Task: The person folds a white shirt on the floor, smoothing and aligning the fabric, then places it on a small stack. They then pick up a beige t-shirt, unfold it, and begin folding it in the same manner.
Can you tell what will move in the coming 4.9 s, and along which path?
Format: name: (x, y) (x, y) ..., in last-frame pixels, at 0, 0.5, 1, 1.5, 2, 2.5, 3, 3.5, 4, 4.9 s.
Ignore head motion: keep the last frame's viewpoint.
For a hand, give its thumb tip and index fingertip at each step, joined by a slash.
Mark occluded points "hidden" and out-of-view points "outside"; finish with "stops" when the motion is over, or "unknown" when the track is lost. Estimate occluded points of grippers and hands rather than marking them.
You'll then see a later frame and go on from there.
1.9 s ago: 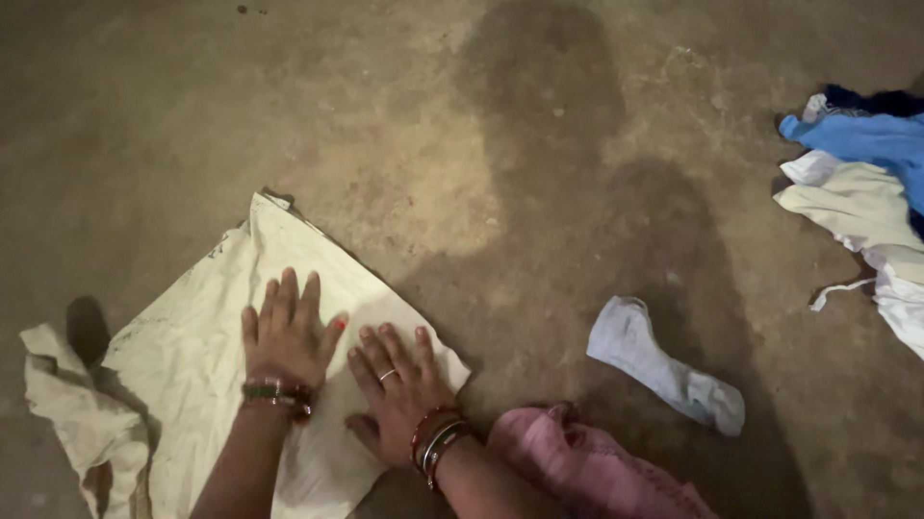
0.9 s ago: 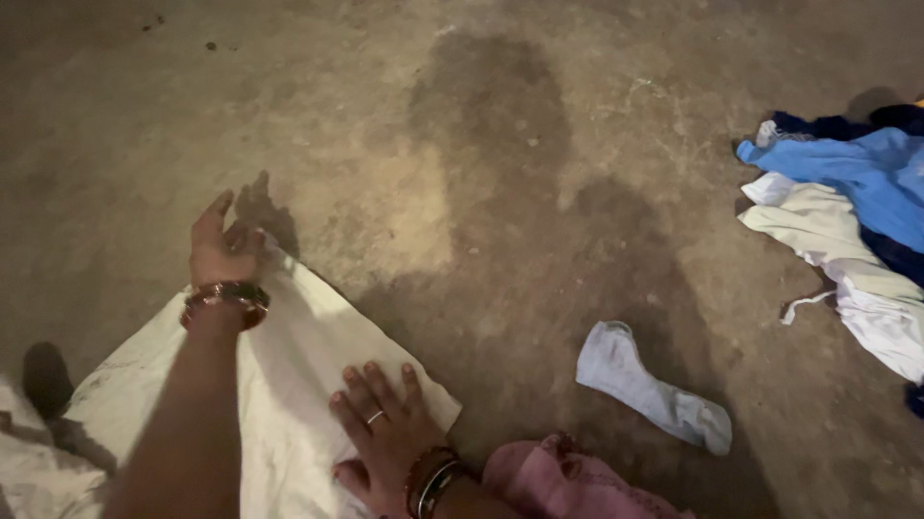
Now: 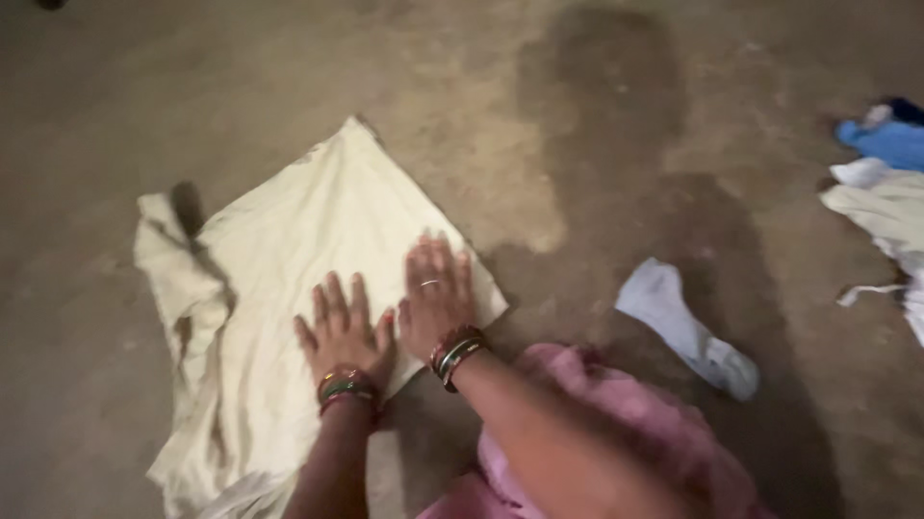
beige t-shirt: (296, 296) (296, 296) (299, 319) (294, 312) (296, 313) (304, 309) (319, 297) (308, 307) (288, 318) (299, 301)
left hand: (386, 316)/(352, 277) (244, 413)/(226, 379) outside outside/(183, 510) outside (234, 518)/(228, 482) (167, 468)/(139, 467) (221, 452)/(194, 438) outside/(284, 505) (221, 403)/(210, 388)
right hand: (405, 305)/(415, 250) (327, 373)/(327, 309) outside/(235, 500) (243, 468)/(252, 463) (248, 486)/(269, 473) (286, 480)/(261, 410) (287, 442)/(267, 397) (292, 435)/(270, 395) (324, 445)/(300, 430) (276, 421)/(253, 356)

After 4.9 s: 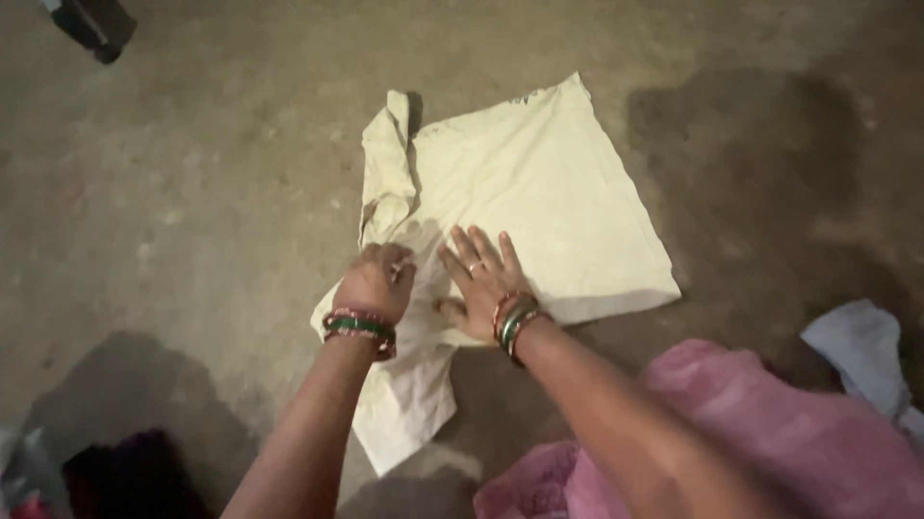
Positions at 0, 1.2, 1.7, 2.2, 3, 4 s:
left hand: (416, 269)/(407, 255) (390, 184)/(391, 164) (378, 122)/(372, 116) (390, 142)/(393, 131) (375, 148)/(374, 140) (396, 138)/(380, 121)
right hand: (443, 307)/(445, 246) (455, 303)/(464, 247) (455, 300)/(462, 244) (457, 305)/(462, 251) (593, 111)/(619, 91) (598, 73)/(610, 54)

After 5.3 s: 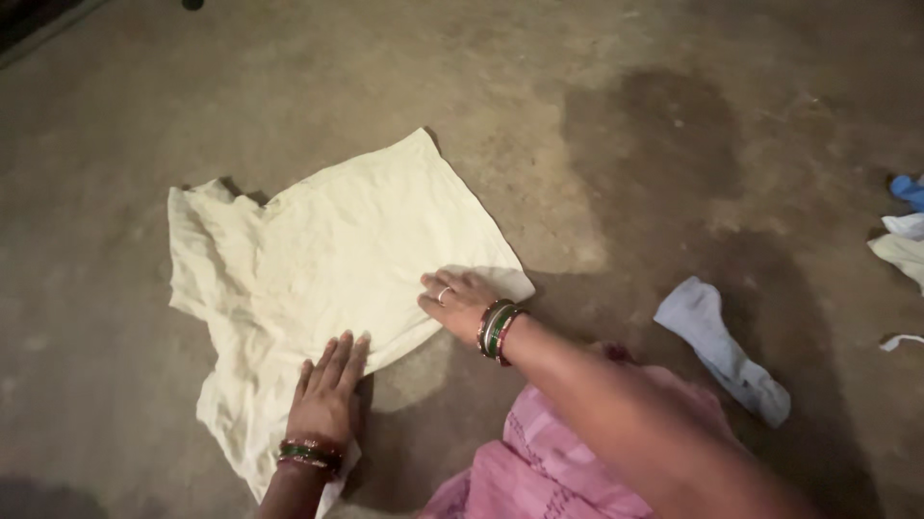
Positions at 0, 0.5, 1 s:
left hand: (348, 394)/(361, 338) (349, 444)/(369, 386) (368, 361)/(340, 335)
right hand: (450, 316)/(424, 298) (477, 345)/(465, 326) (460, 303)/(486, 261)

